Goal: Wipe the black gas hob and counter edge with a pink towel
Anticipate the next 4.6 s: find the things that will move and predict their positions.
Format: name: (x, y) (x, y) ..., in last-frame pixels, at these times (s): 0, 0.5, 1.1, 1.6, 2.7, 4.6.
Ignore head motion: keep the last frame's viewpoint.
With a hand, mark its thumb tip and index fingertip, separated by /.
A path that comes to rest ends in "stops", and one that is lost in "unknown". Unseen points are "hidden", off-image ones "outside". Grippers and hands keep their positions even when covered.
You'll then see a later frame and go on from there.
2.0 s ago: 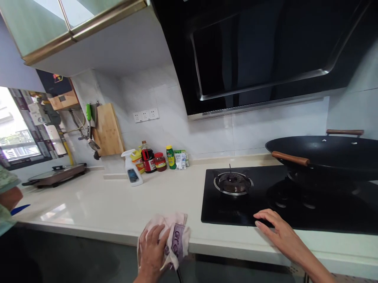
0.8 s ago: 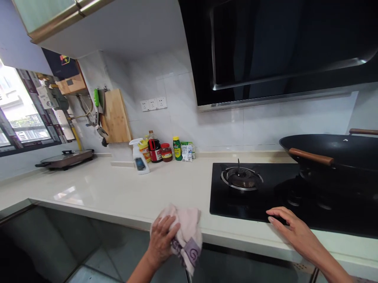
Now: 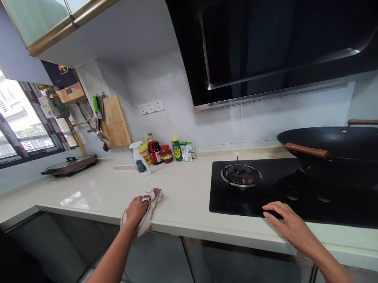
pink towel with purple print: (187, 218) (189, 211) (171, 197) (194, 178) (217, 210) (174, 194)
right hand: (265, 214)/(262, 212) (265, 215)/(262, 213) (262, 220)/(262, 213) (260, 218)/(259, 212) (263, 217)/(260, 212) (264, 229)/(260, 217)

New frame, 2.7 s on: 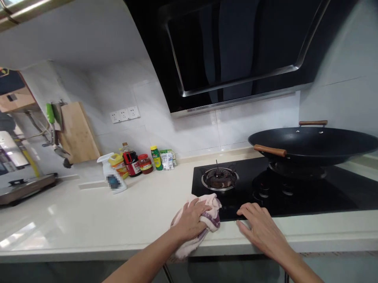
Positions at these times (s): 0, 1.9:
pink towel with purple print: (197, 222) (153, 210)
left hand: (204, 223)/(211, 210) (164, 203)/(159, 198)
right hand: (241, 221)/(238, 217) (242, 234)/(239, 222)

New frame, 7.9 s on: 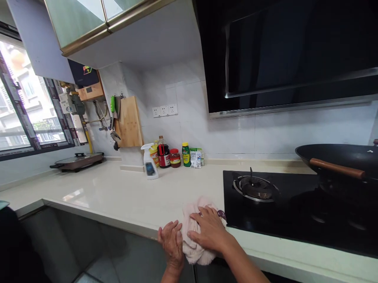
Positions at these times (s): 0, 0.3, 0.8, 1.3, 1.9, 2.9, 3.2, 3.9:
pink towel with purple print: (200, 230) (200, 229) (273, 251) (279, 251) (258, 248) (253, 243) (315, 260) (277, 250)
left hand: (177, 234)/(181, 225) (177, 234)/(181, 225) (178, 232)/(181, 224) (178, 231)/(181, 223) (180, 231)/(182, 224) (228, 221)/(228, 224) stops
right hand: (189, 237)/(191, 217) (190, 251)/(189, 226) (281, 273)/(268, 251) (276, 265)/(266, 248) (254, 262)/(248, 244) (245, 258)/(243, 242) (308, 262)/(304, 249) (265, 257)/(267, 247)

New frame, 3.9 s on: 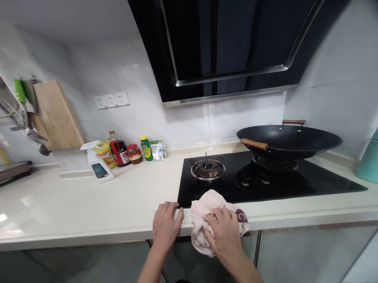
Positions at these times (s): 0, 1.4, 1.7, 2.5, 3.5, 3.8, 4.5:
pink towel with purple print: (214, 219) (247, 218) (285, 213) (276, 213) (269, 205) (243, 206) (230, 192)
right hand: (206, 228)/(207, 220) (244, 224)/(241, 214) (280, 216)/(276, 208) (272, 210)/(269, 206) (258, 192)/(259, 193) (232, 199)/(233, 198) (222, 184)/(222, 184)

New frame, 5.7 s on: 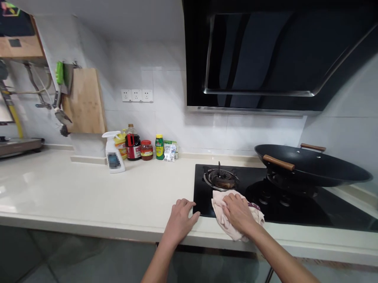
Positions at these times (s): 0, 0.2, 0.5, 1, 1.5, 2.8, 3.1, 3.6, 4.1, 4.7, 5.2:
pink towel with purple print: (234, 213) (228, 209) (222, 200) (215, 211) (207, 196) (195, 197) (195, 199) (199, 185) (205, 201) (208, 185) (209, 199)
left hand: (196, 213)/(197, 208) (196, 213)/(197, 208) (197, 213)/(197, 207) (197, 213)/(197, 208) (197, 213)/(196, 204) (194, 206)/(189, 194) (194, 207)/(190, 193) (194, 209)/(192, 200) (195, 210)/(194, 203) (196, 210)/(194, 204) (194, 208)/(192, 198)
right hand: (225, 205)/(225, 205) (219, 202)/(218, 201) (216, 192)/(215, 191) (206, 204)/(206, 203) (200, 189)/(200, 189) (185, 196)/(185, 196) (186, 197)/(187, 198) (195, 180)/(196, 179) (199, 191)/(198, 189) (200, 185)/(203, 179) (201, 196)/(200, 191)

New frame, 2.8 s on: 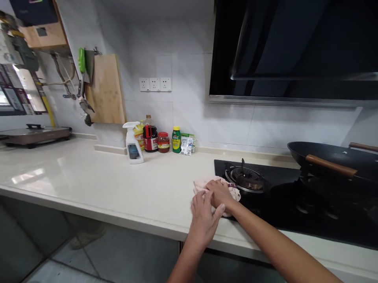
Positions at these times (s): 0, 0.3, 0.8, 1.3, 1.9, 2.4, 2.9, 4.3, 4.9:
pink towel with purple print: (217, 194) (218, 197) (220, 182) (229, 200) (231, 182) (233, 198) (227, 196) (254, 198) (277, 201)
left hand: (220, 206)/(213, 191) (220, 207)/(214, 191) (221, 209)/(217, 198) (222, 210)/(220, 202) (223, 211)/(220, 203) (221, 208)/(216, 196) (220, 206)/(216, 196) (220, 205)/(216, 200) (221, 206)/(217, 201)
right hand: (206, 192)/(206, 193) (208, 194)/(208, 194) (216, 176)/(216, 175) (222, 189)/(221, 186) (223, 182)/(225, 175) (225, 194)/(222, 188) (222, 191)/(220, 188) (249, 194)/(243, 190) (267, 191)/(270, 189)

